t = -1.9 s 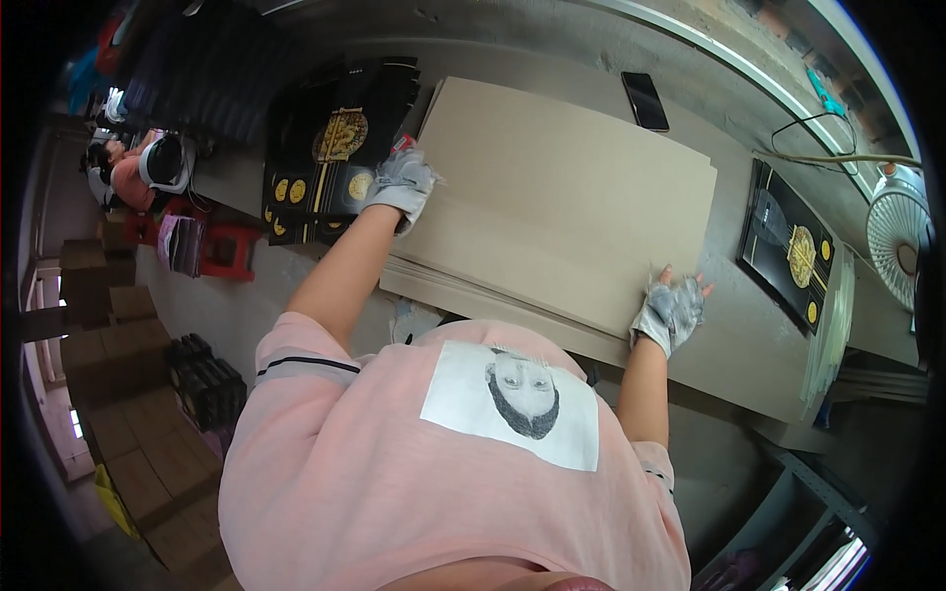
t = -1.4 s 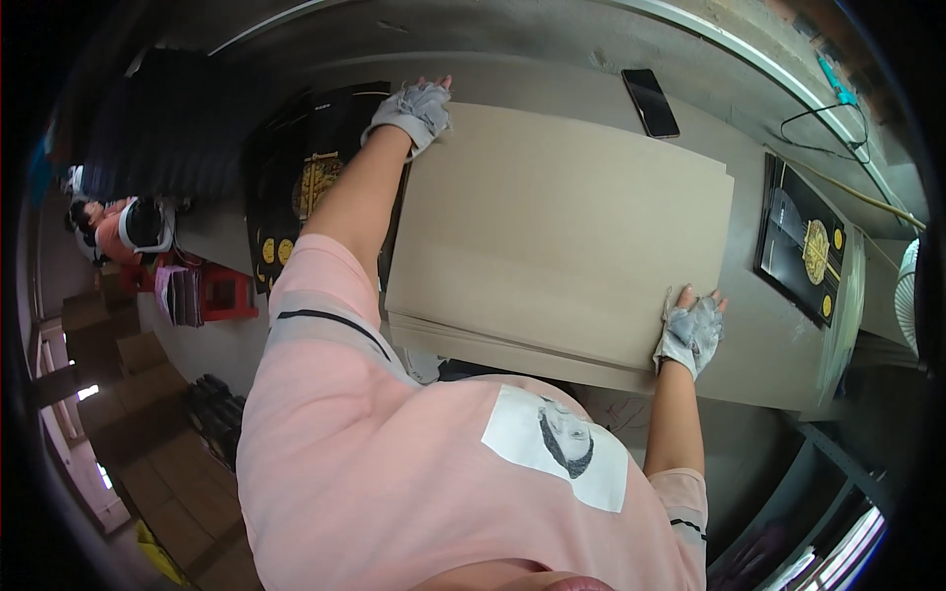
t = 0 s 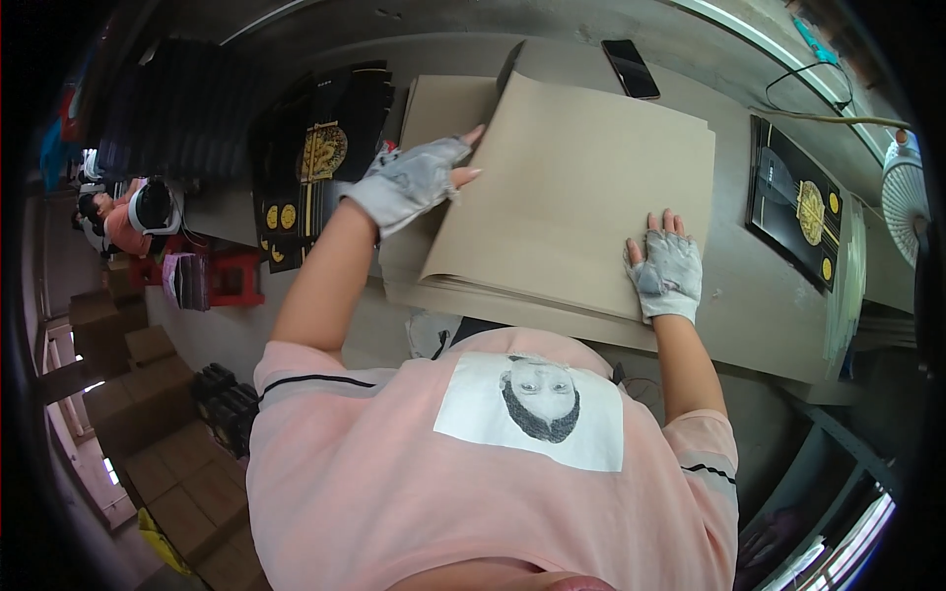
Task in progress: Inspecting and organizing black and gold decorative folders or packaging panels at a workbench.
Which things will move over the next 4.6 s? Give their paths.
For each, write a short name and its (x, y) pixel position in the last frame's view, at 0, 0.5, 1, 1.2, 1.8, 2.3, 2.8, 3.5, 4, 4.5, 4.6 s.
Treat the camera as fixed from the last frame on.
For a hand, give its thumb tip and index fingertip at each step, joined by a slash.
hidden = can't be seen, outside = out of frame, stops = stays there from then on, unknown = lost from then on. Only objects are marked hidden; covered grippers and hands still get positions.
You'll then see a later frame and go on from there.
black and gold folder sheet with tan backing: (569, 197) (560, 191) (561, 194) (559, 199) (553, 209) (547, 214) (547, 214) (545, 210) (554, 191) stops
left hand: (471, 177)/(473, 130) (549, 180)/(540, 138) (544, 166)/(531, 131) (540, 178)/(528, 138) (516, 272)/(511, 222) (512, 274)/(508, 221) (513, 275)/(509, 222) (507, 270)/(510, 221) (472, 229)/(446, 190) (499, 83)/(472, 54) (504, 64)/(480, 34)
right hand: (634, 244)/(656, 217) (635, 242)/(656, 215) (537, 217)/(541, 231) (536, 219)/(540, 233) (533, 218)/(534, 226) (529, 222)/(533, 240) (528, 218)/(530, 236) (523, 241)/(537, 216) (514, 260)/(522, 219) (513, 273)/(524, 234) (512, 275)/(523, 235)

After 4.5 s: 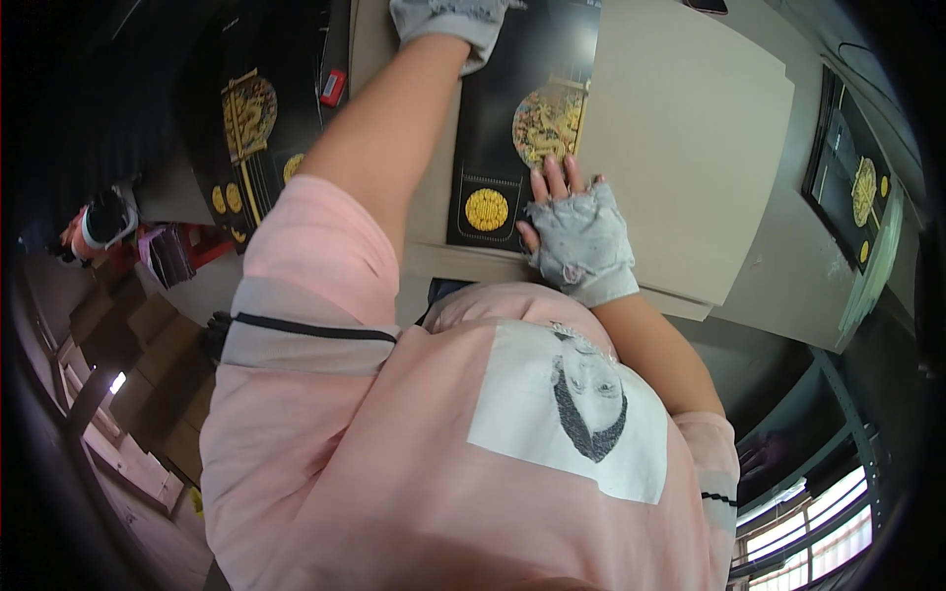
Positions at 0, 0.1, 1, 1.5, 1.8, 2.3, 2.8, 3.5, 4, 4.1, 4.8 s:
black and gold folder sheet with tan backing: (588, 121) (588, 121) (585, 112) (555, 101) (561, 105) (564, 111) (569, 109) (571, 130) (549, 123) (546, 123) (555, 113)
left hand: outside outside (450, 198)/(411, 158) (446, 83)/(399, 62) (445, 92)/(402, 69) (437, 86)/(421, 79) (455, 104)/(406, 76) (487, 125)/(470, 82) (490, 139)/(465, 95) (489, 140)/(465, 95) (497, 10)/(520, 40)
right hand: (527, 225)/(539, 173) (526, 228)/(538, 175) (527, 208)/(539, 154) (671, 197)/(704, 183) (719, 191)/(736, 198) (729, 193)/(728, 204) (725, 193)/(745, 203) (647, 216)/(697, 152) (568, 203)/(577, 146) (568, 206)/(575, 150) (569, 219)/(582, 164)

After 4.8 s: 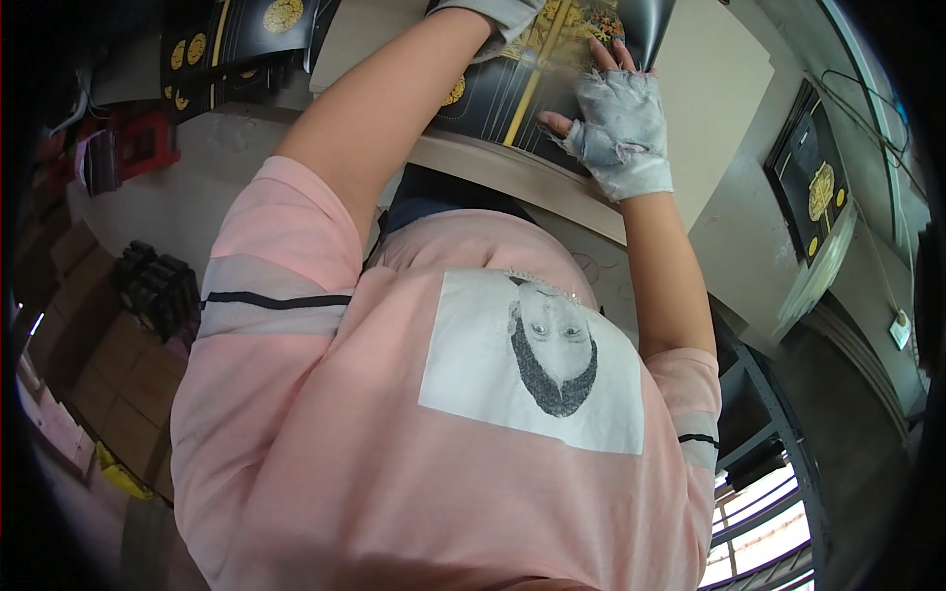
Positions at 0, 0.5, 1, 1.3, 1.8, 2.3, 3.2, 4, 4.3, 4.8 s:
left hand: outside outside outside outside outside (505, 118)/(520, 67) (510, 148)/(521, 91) (508, 148)/(518, 93) (507, 147)/(517, 94) (500, 160)/(512, 104)
right hand: (546, 119)/(570, 72) (540, 113)/(568, 72) (522, 118)/(547, 70) (503, 147)/(526, 89) (505, 145)/(522, 93) (506, 148)/(527, 92) (579, 61)/(593, 12) (618, 40)/(671, 27) (608, 51)/(659, 34) outside

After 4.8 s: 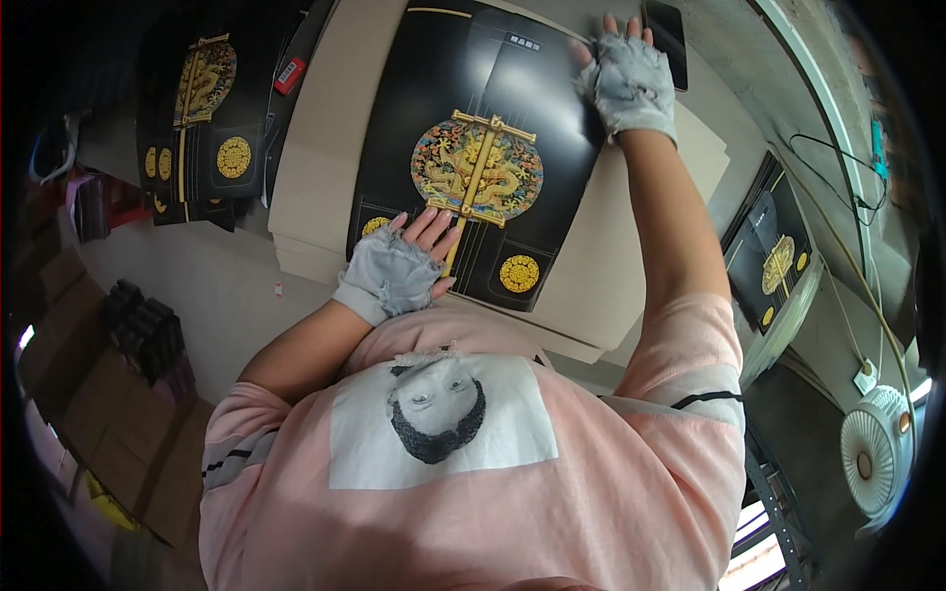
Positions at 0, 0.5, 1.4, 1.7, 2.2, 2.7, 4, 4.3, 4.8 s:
black and gold folder sheet with tan backing: (479, 167) (479, 164) (482, 170) (485, 174) (485, 169) (492, 168) (241, 16) (202, 86) (181, 113)
black and gold folder sheet with tan backing: hidden hidden hidden hidden hidden hidden (510, 134) (510, 134) (491, 130)
left hand: (442, 281)/(451, 230) (446, 277)/(454, 228) (444, 274)/(450, 225) (440, 265)/(454, 219) (442, 277)/(450, 229) (434, 265)/(443, 214) (245, 167)/(240, 116) (202, 194)/(208, 144) (257, 171)/(253, 119)
right hand: (577, 46)/(613, 17) (573, 38)/(602, 2) (534, 109)/(571, 51) (455, 335)/(464, 262) (531, 121)/(557, 64) (506, 173)/(541, 113) (451, 232)/(472, 162) (605, 240)/(625, 237) (619, 252)/(656, 256)

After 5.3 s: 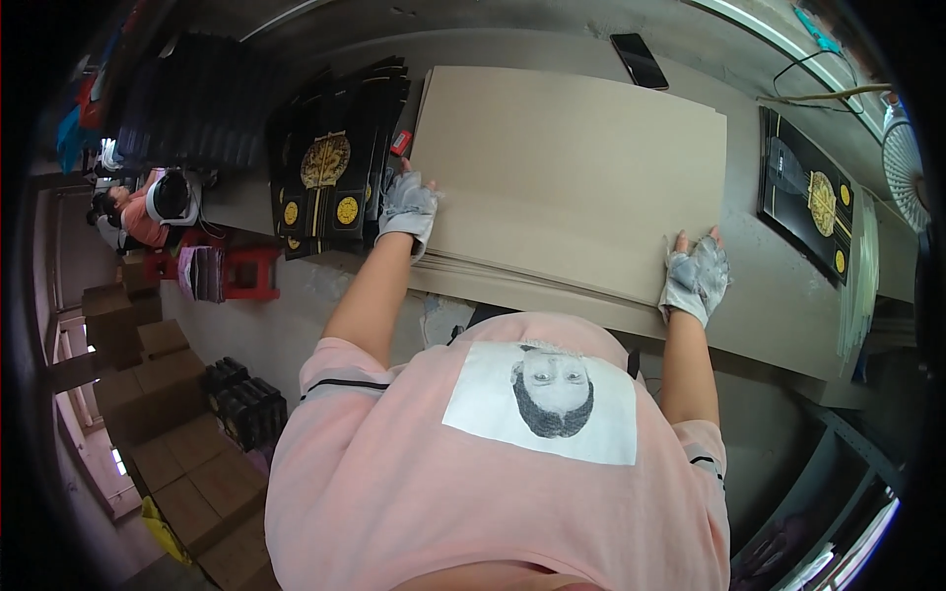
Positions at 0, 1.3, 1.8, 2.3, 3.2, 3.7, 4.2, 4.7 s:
left hand: (432, 183)/(401, 157) (393, 160)/(407, 161) (392, 147)/(399, 151) (415, 140)/(389, 131) (555, 160)/(526, 113) (555, 161)/(533, 119) (534, 243)/(530, 195) (535, 270)/(530, 216)
right hand: (684, 236)/(716, 231) (694, 236)/(732, 238) (717, 234)/(713, 248) (729, 240)/(711, 247) (640, 244)/(664, 207) (560, 205)/(568, 217) (554, 206)/(560, 216) (550, 200)/(553, 208)

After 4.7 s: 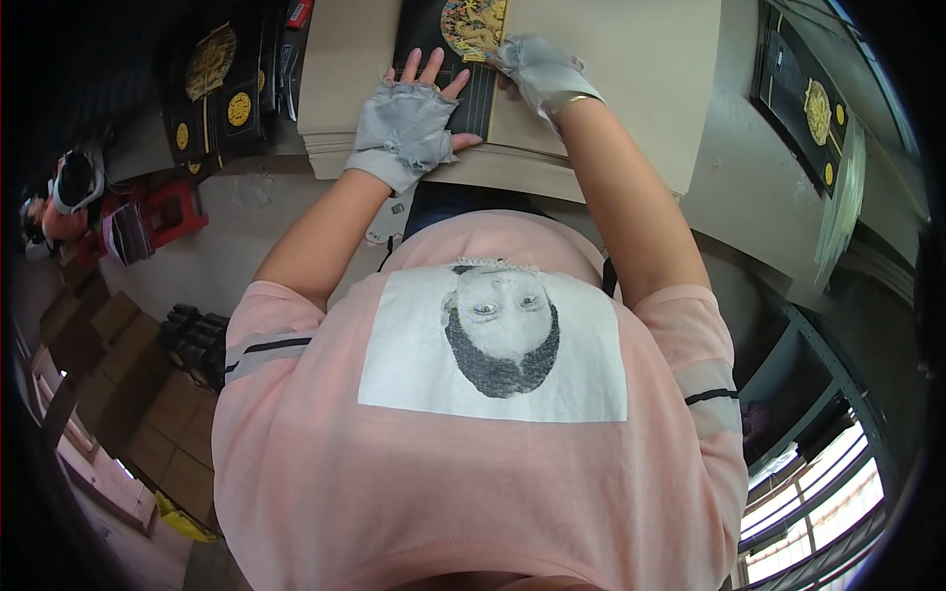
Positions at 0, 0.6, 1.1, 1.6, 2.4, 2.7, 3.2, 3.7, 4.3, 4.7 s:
black and gold folder sheet with tan backing: (510, 33) (513, 27) (520, 25) (522, 29) (519, 23) (520, 25) (495, 11) (514, 30) (512, 29) (508, 24)
left hand: (472, 135)/(462, 71) (468, 135)/(459, 76) (425, 57)/(395, 15) outside (398, 114)/(367, 75) (420, 49)/(366, 19) (383, 24)/(363, 20) (389, 21)/outside (417, 33)/outside (430, 37)/(416, 2)
right hand: (488, 53)/(492, 62) (470, 85)/(484, 44) (456, 117)/(470, 64) (458, 134)/(472, 84) (457, 117)/(472, 62) (456, 114)/(472, 58) (659, 106)/(679, 114) (671, 107)/(669, 110) (610, 90)/(666, 51) (542, 67)/(579, 15)

